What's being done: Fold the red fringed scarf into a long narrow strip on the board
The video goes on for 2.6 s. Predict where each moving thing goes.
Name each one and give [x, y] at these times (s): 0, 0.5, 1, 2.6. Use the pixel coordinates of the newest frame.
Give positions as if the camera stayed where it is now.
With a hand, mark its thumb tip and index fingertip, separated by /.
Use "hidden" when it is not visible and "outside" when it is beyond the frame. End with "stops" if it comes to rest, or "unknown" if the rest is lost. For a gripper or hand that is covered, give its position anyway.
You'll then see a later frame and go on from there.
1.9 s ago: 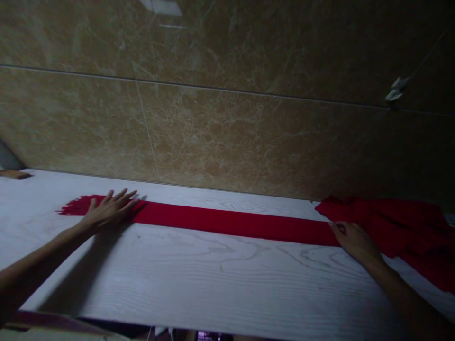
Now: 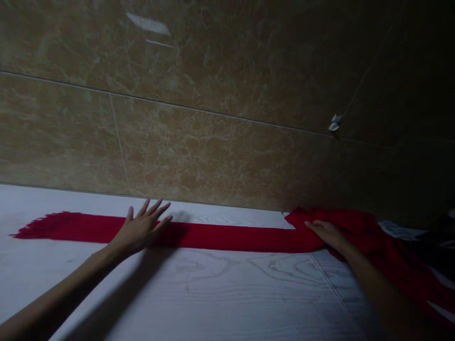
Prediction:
red fringed scarf strip: [191, 236] [185, 236] [193, 237] [140, 234]
left hand: [163, 220]/[168, 206] [275, 236]/[262, 217] [296, 260]/[265, 229] [213, 277]/[210, 252]
right hand: [303, 222]/[311, 231] [308, 231]/[315, 235] [314, 213]/[313, 214] [212, 233]/[211, 233]

